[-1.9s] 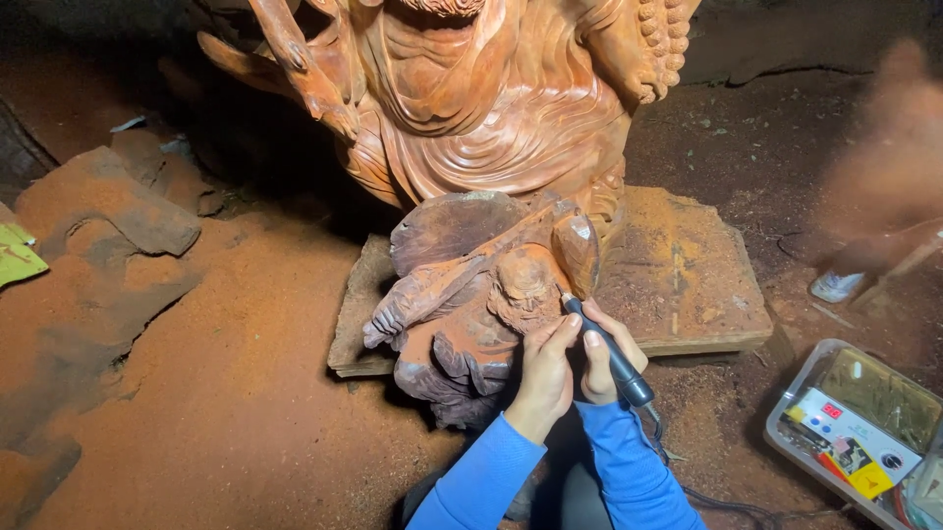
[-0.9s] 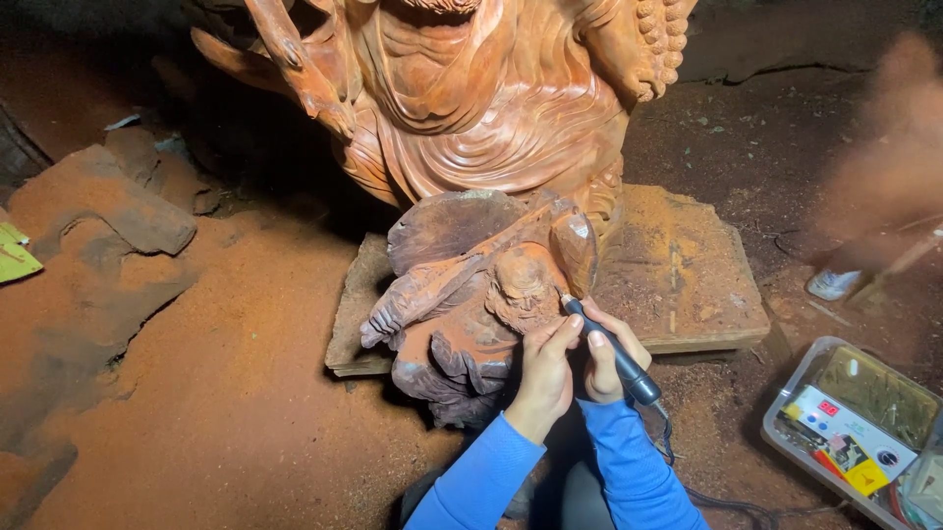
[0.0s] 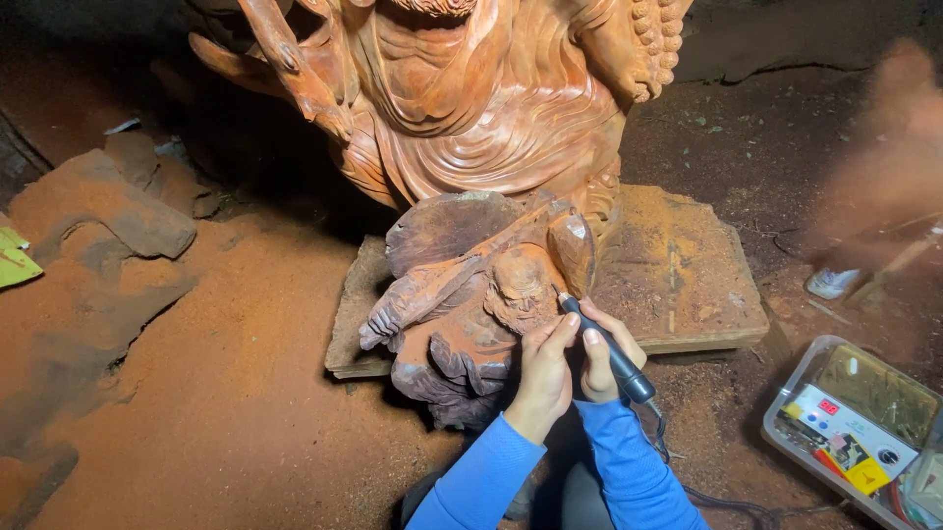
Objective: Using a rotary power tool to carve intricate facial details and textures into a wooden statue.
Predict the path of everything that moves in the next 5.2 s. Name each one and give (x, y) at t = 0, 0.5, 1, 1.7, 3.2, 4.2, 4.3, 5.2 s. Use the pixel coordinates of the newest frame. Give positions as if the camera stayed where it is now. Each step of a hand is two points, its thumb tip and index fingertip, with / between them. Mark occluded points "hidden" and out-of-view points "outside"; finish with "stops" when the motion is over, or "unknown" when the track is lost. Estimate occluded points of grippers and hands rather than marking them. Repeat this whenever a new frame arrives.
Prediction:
left hand: (580, 318)/(581, 333) (585, 305)/(585, 309) (579, 307)/(576, 311) (576, 307)/(576, 315) (576, 307)/(573, 322) stops

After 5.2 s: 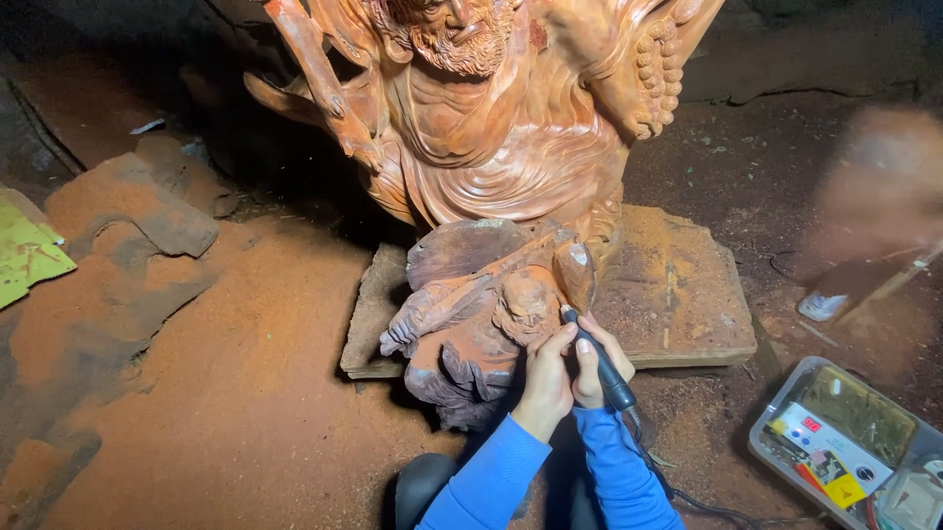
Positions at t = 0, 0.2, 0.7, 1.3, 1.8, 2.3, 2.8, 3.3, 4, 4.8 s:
black rotary carving tool: (598, 359) (596, 359) (594, 363) (592, 364) (605, 381) (619, 387) (582, 370) stops
left hand: (578, 325)/(575, 337) (578, 328)/(575, 340) (578, 328)/(576, 340) (581, 326)/(579, 340) (581, 341)/(581, 351) (597, 350)/(598, 360) (573, 326)/(579, 334) (574, 325)/(577, 337) (573, 330)/(583, 332) (580, 330)/(590, 331)
right hand: (583, 339)/(583, 320) (580, 338)/(581, 321) (577, 341)/(578, 325) (576, 343)/(579, 326) (588, 361)/(589, 341) (615, 386)/(608, 348) (576, 365)/(586, 333) (572, 362)/(582, 333) stops

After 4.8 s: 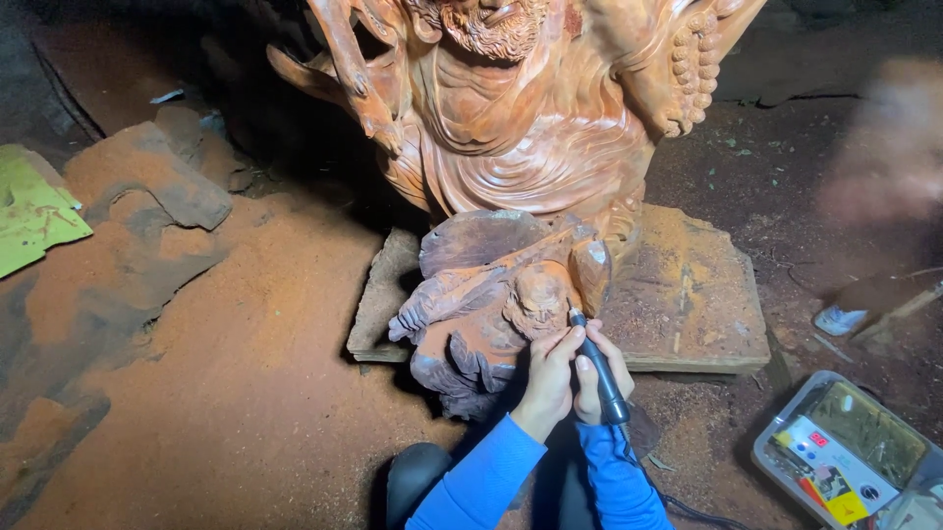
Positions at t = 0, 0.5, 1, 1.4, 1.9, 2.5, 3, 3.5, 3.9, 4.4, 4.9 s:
black rotary carving tool: (598, 368) (605, 369) (615, 406) (609, 410) (582, 410) (566, 385) stops
left hand: (594, 326)/(604, 328) (601, 325)/(606, 333) (583, 362)/(602, 354) (585, 369)/(601, 364) (562, 367)/(581, 359) (548, 341)/(570, 339) (549, 339)/(569, 335) stops
right hand: (582, 353)/(592, 331) (591, 352)/(597, 329) (607, 411)/(605, 367) (600, 414)/(601, 372) (569, 411)/(580, 374) (547, 381)/(559, 348) (549, 378)/(559, 347) (548, 380)/(561, 348) stops

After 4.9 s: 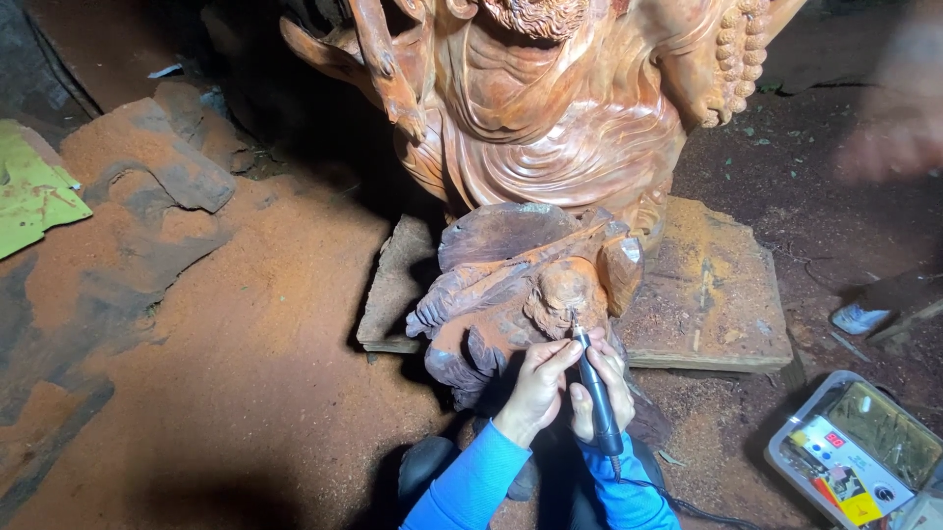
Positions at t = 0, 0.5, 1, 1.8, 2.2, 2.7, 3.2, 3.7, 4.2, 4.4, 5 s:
black rotary carving tool: (594, 390) (594, 391) (595, 392) (516, 402) (558, 438) (595, 404) (585, 391) stops
left hand: (581, 345)/(598, 338) (581, 346)/(598, 338) (583, 348)/(600, 343) (479, 374)/(498, 365) (542, 393)/(560, 391) (586, 375)/(601, 368) (578, 363)/(590, 362) (578, 365)/(586, 367) (586, 367)/(592, 364) stops
right hand: (578, 386)/(592, 353) (577, 386)/(592, 353) (578, 392)/(592, 354) outside (556, 471)/(553, 413) (587, 431)/(595, 381) (582, 418)/(588, 375) stops

